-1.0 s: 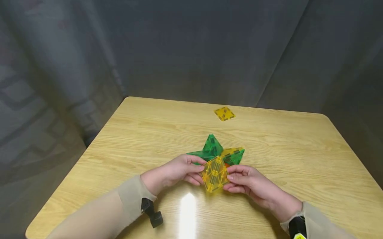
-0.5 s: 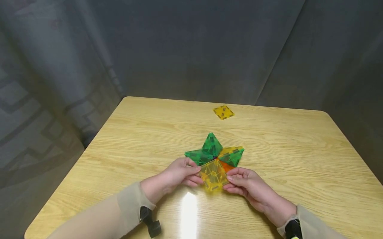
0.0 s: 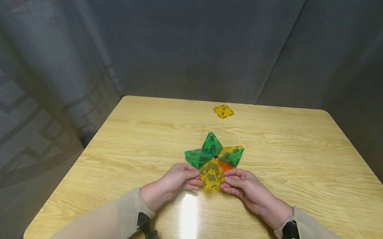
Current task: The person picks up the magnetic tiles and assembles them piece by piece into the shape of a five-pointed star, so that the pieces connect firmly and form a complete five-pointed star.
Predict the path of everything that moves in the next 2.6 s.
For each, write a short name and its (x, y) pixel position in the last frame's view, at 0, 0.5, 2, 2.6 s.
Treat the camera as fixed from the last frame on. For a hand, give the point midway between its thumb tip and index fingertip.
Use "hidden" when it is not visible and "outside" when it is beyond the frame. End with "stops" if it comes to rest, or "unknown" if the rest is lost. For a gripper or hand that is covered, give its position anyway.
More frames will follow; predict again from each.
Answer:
yellow magnetic tile piece: (212, 174) (210, 174) (201, 167) (197, 165)
left hand: (202, 175) (199, 173) (193, 160) unknown
right hand: (227, 180) (227, 180) (247, 152) unknown

